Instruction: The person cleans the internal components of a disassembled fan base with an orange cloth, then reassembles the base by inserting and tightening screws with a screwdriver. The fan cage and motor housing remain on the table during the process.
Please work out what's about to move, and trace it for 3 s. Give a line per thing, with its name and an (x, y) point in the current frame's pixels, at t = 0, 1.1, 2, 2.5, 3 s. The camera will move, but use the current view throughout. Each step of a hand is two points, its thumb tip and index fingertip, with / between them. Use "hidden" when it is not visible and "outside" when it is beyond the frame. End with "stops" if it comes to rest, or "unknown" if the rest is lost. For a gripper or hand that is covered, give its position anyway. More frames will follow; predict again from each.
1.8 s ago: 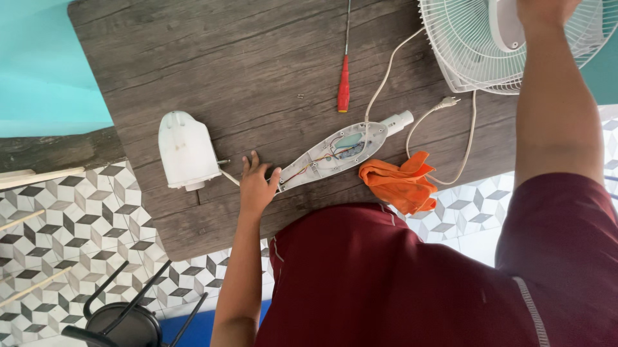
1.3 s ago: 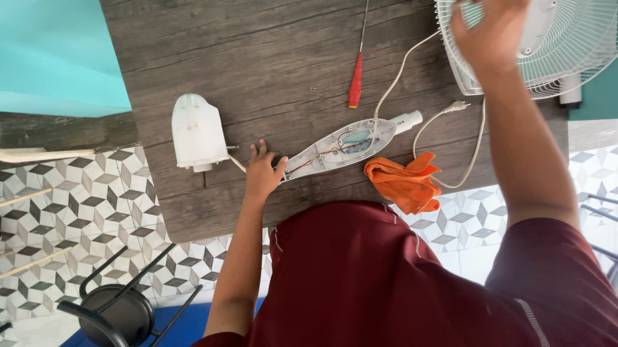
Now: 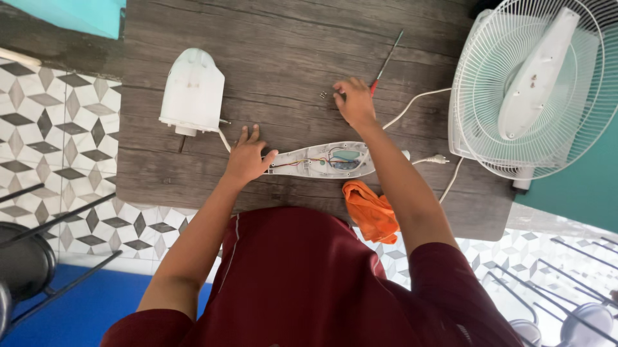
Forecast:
left hand: (276, 153)/(263, 149) (281, 144)/(274, 136) (281, 144)/(273, 137) (275, 141)/(265, 133) (275, 141)/(262, 135)
right hand: (336, 95)/(337, 89) (531, 83)/(541, 80) (530, 69)/(535, 69) (519, 64)/(523, 57) (320, 88)/(322, 86)

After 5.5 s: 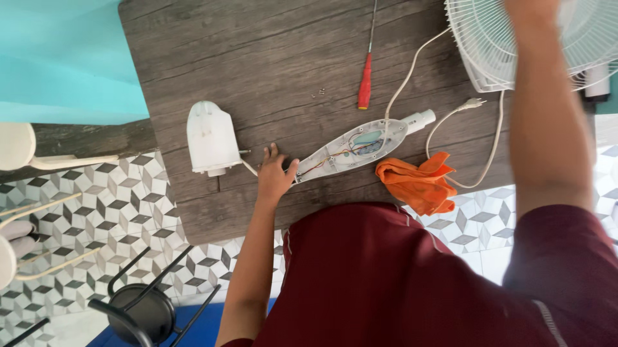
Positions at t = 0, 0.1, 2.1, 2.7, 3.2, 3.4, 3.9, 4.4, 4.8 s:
white fan neck cover: outside outside (551, 19) (606, 27) (374, 170) (327, 217) (335, 198) (345, 161) (347, 146)
left hand: (297, 162)/(287, 159) (299, 161)/(288, 159) (305, 158)/(297, 157) (292, 158)/(289, 153) (257, 193)/(257, 178) (254, 204)/(266, 187) (267, 197)/(280, 193) (277, 171)/(289, 168) (290, 154)/(300, 151)

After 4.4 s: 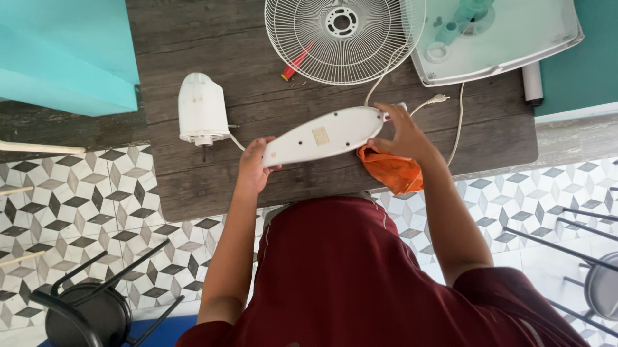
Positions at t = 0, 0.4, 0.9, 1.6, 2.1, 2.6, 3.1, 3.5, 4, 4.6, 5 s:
red-handled screwdriver: (302, 55) (302, 55) (302, 55) (302, 55) (302, 55) (302, 55) (302, 55) (302, 55) (293, 53) (285, 64) (253, 67)
white fan neck cover: (323, 136) (327, 123) (325, 135) (329, 136) (330, 135) (329, 134) (325, 125) stops
left hand: (261, 141)/(272, 141) (274, 123)/(283, 125) (307, 163)/(297, 127) (307, 162)/(300, 130) (309, 161)/(301, 130) (310, 159)/(300, 129) (307, 124)/(282, 99) (289, 78)/(273, 65) (277, 70)/(271, 63) (270, 81)/(265, 75) (232, 84)/(230, 80)
right hand: (370, 145)/(377, 104) (368, 142)/(350, 92) (358, 149)/(342, 109) (361, 154)/(345, 111) (363, 152)/(347, 111) (358, 151)/(346, 106) (327, 166)/(317, 126) (323, 118)/(334, 86) (338, 75)/(341, 72) (340, 72)/(343, 66) (340, 77)/(343, 73)

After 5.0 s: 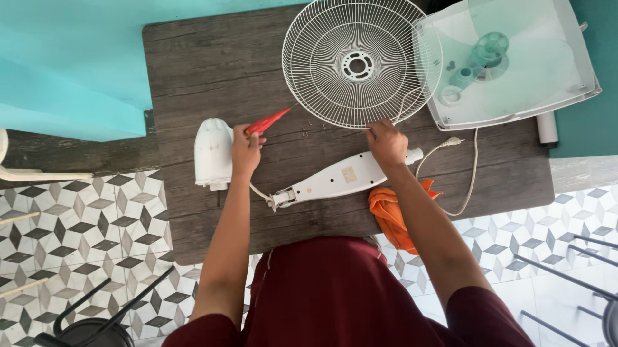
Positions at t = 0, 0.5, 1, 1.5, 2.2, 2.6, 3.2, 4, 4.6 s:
red-handled screwdriver: (276, 116) (248, 146) (299, 185) (423, 192) (417, 204) (453, 190) (386, 186) (410, 204) (413, 180)
orange cloth: (394, 214) (394, 214) (394, 214) (394, 214) (424, 200) (463, 196) (460, 202) stops
left hand: (255, 132)/(252, 128) (224, 170)/(219, 162) (264, 192)/(270, 184) (333, 208)/(318, 170) (335, 202)/(325, 174) (339, 201)/(331, 179) stops
right hand: (366, 130)/(369, 127) (362, 139)/(366, 133) (347, 206)/(335, 185) (420, 193)/(418, 191) (428, 196)/(422, 198) (468, 177)/(462, 180) (384, 191)/(387, 184) (389, 195)/(399, 190) (406, 180)/(411, 175)

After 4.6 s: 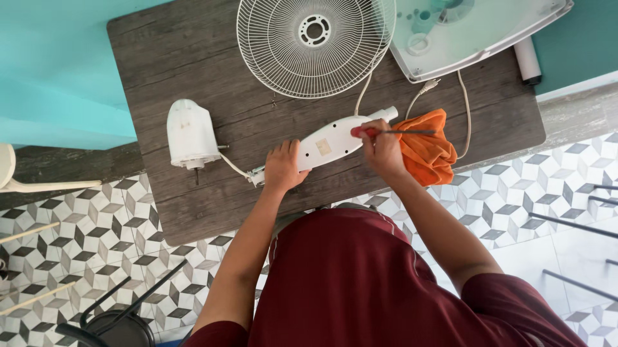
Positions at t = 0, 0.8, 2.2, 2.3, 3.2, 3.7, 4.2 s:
red-handled screwdriver: (375, 132) (367, 125) (307, 179) (324, 167) (366, 136) (353, 102) (370, 125)
left hand: (308, 169)/(297, 144) (309, 167)/(297, 142) (289, 175)/(278, 159) (292, 177)/(279, 157) (319, 164)/(300, 137) stops
right hand: (364, 132)/(367, 126) (358, 127)/(363, 122) (304, 182)/(303, 174) (316, 169)/(316, 161) (360, 137)/(361, 131) (345, 108)/(349, 104) (357, 126)/(362, 122)

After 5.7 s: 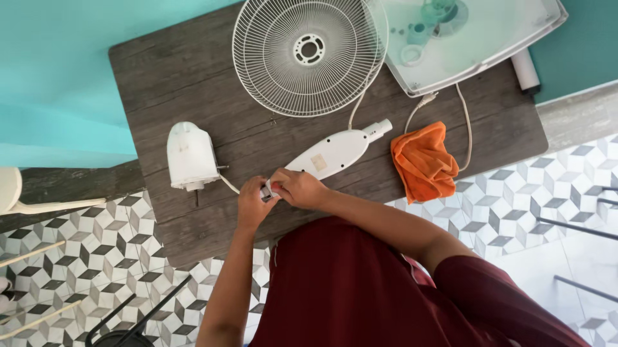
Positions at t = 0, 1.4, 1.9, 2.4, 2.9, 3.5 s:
red-handled screwdriver: (279, 187) (417, 130) (416, 125) (416, 126) (426, 134) (355, 183)
left hand: (281, 198)/(266, 184) (274, 156)/(261, 146) (300, 116)/(281, 108) (290, 116)/(283, 115) (260, 151)/(257, 146) (255, 165)/(258, 166)
right hand: (275, 190)/(275, 183) (403, 136)/(418, 134) (402, 135)/(417, 134) (403, 136)/(418, 134) (421, 133)/(422, 132) (358, 190)/(351, 184)

